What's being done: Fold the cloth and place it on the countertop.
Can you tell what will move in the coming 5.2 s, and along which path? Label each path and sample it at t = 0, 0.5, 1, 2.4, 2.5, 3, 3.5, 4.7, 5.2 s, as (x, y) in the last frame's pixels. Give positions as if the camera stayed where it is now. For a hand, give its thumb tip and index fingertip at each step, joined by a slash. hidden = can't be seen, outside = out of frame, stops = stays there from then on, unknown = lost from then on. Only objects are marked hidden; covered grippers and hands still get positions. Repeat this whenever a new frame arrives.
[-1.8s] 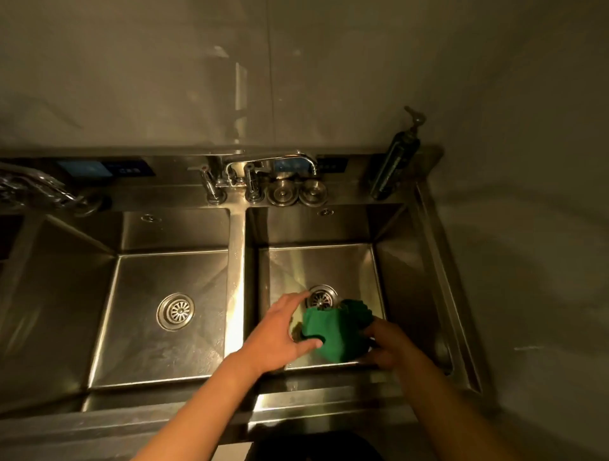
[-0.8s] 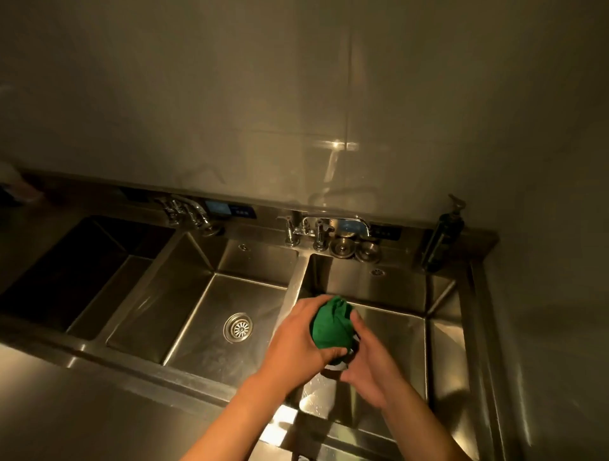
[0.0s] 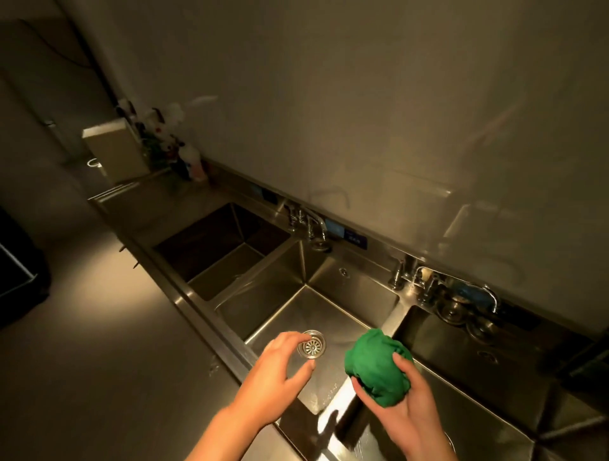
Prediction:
green cloth: (378, 366) (304, 319) (235, 263) (195, 204) (192, 203) (153, 213) (135, 202) (147, 185) (140, 169)
left hand: (315, 358)/(313, 335) (229, 316)/(235, 301) (161, 280)/(169, 269) (151, 210)/(157, 204) (152, 208)/(158, 203) (119, 206)/(124, 199) (107, 198)/(116, 193) (141, 175)/(141, 171) (144, 158)/(145, 156)
right hand: (384, 354)/(374, 347) (309, 309)/(305, 303) (233, 252)/(245, 254) (192, 212)/(196, 192) (188, 214)/(190, 194) (151, 219)/(157, 203) (133, 207)/(141, 192) (147, 194)/(160, 185) (137, 177)/(149, 168)

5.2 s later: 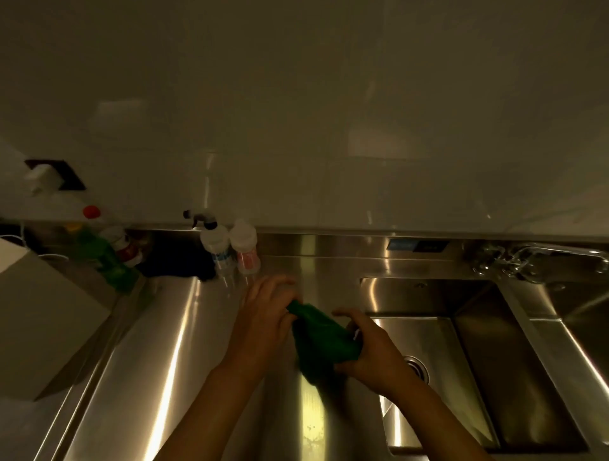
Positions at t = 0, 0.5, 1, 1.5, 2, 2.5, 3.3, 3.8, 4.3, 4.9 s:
green cloth: (320, 342) (307, 345) (320, 326) (346, 338) (352, 344) (352, 344) (338, 362) (322, 340) (311, 336) (323, 352)
left hand: (293, 310)/(297, 304) (291, 306)/(297, 303) (292, 307)/(283, 302) (319, 330)/(318, 311) (371, 335)/(364, 305) (376, 326)/(371, 301) (344, 324)/(348, 318) (314, 291)/(318, 289) (249, 307)/(259, 297) (237, 345)/(234, 343)
right hand: (331, 365)/(332, 324) (332, 353)/(337, 340) (372, 314)/(367, 301) (378, 304)/(364, 297) (374, 310)/(364, 293) (366, 310)/(368, 280) (345, 338)/(343, 307) (352, 368)/(346, 359) (392, 332)/(389, 325) (422, 327)/(418, 321)

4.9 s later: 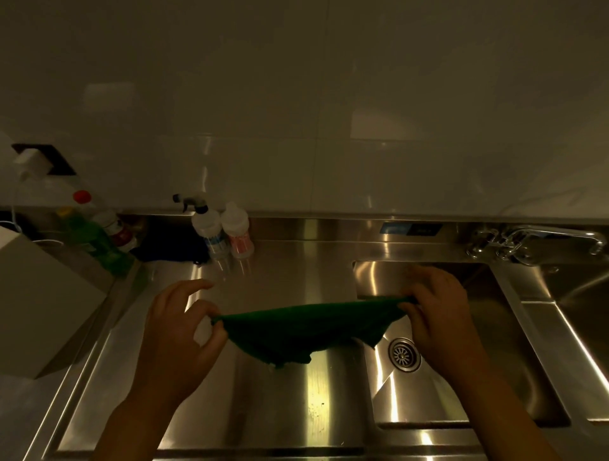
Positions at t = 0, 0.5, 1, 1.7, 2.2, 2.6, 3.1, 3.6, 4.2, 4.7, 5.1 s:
green cloth: (306, 330) (302, 361) (302, 335) (302, 336) (303, 331) (306, 333) (305, 333) (301, 346) (298, 367) stops
left hand: (221, 323)/(219, 321) (218, 322)/(218, 319) (234, 284)/(236, 279) (265, 422)/(263, 400) (256, 386)/(261, 386) (264, 383)/(271, 370) (256, 422)/(265, 403) (235, 428)/(236, 424) (242, 364)/(244, 364) (256, 305)/(258, 296) (251, 297)/(249, 299)
right hand: (405, 306)/(401, 300) (383, 308)/(383, 306) (354, 274)/(353, 269) (341, 381)/(360, 380) (363, 365)/(368, 364) (367, 343)/(369, 341) (360, 380)/(369, 363) (366, 408)/(376, 398) (360, 345)/(357, 350) (340, 303)/(341, 301) (351, 300)/(346, 301)

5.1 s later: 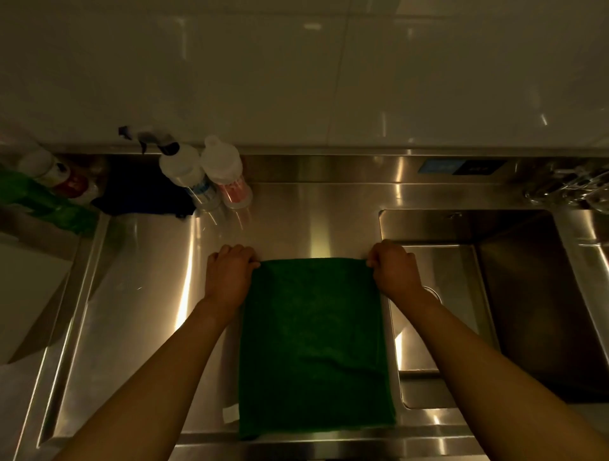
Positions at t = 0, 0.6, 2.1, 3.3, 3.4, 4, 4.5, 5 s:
green cloth: (315, 342) (317, 335) (313, 365) (312, 339) (311, 336) (317, 324) (323, 336) (322, 336)
left hand: (253, 262)/(251, 264) (251, 260)/(249, 254) (234, 424)/(232, 420) (280, 386)/(274, 344) (291, 400)/(279, 355) (283, 397)/(293, 357) (284, 452)/(292, 416) (275, 427)/(280, 408)
right hand: (379, 265)/(373, 266) (366, 259)/(366, 251) (395, 410)/(393, 401) (341, 348)/(326, 308) (340, 335)/(320, 299) (302, 401)/(305, 354) (351, 433)/(342, 385) (353, 425)/(349, 401)

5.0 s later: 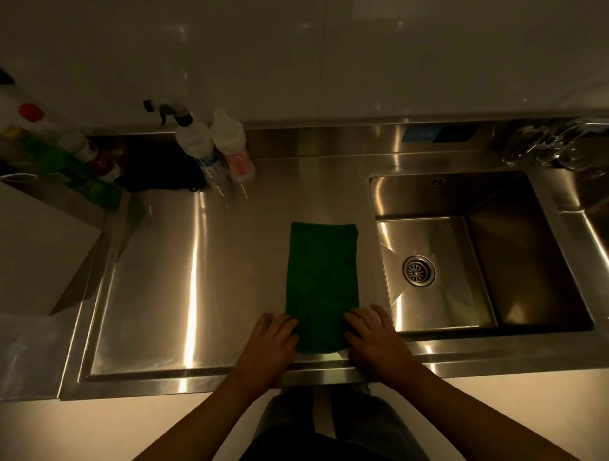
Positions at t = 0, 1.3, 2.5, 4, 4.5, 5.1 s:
green cloth: (322, 284) (323, 256) (320, 262) (284, 291) (196, 263) (174, 209)
left hand: (283, 362)/(287, 345) (292, 229)/(294, 215) (304, 295)/(300, 248) (251, 275)/(249, 270) (157, 242)/(160, 234) (126, 188)/(125, 175)
right hand: (352, 356)/(347, 336) (349, 228)/(348, 217) (337, 280)/(345, 231) (297, 271)/(295, 262) (203, 244)/(207, 235) (179, 184)/(184, 183)

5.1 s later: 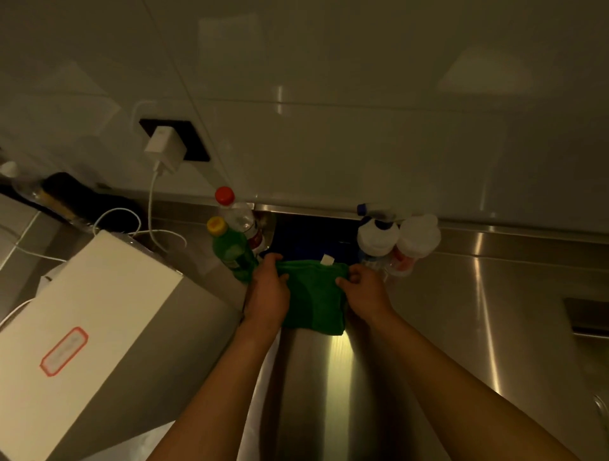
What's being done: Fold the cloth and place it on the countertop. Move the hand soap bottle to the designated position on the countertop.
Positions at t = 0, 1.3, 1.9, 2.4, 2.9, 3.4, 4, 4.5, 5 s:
green cloth: (313, 296) (311, 265) (310, 260) (310, 260) (310, 260) hidden hidden hidden hidden
left hand: (280, 274)/(280, 258) (296, 280)/(289, 246) (340, 292)/(335, 261) outside unknown
right hand: (338, 278)/(341, 275) (332, 285)/(331, 249) (421, 303)/(436, 264) outside unknown

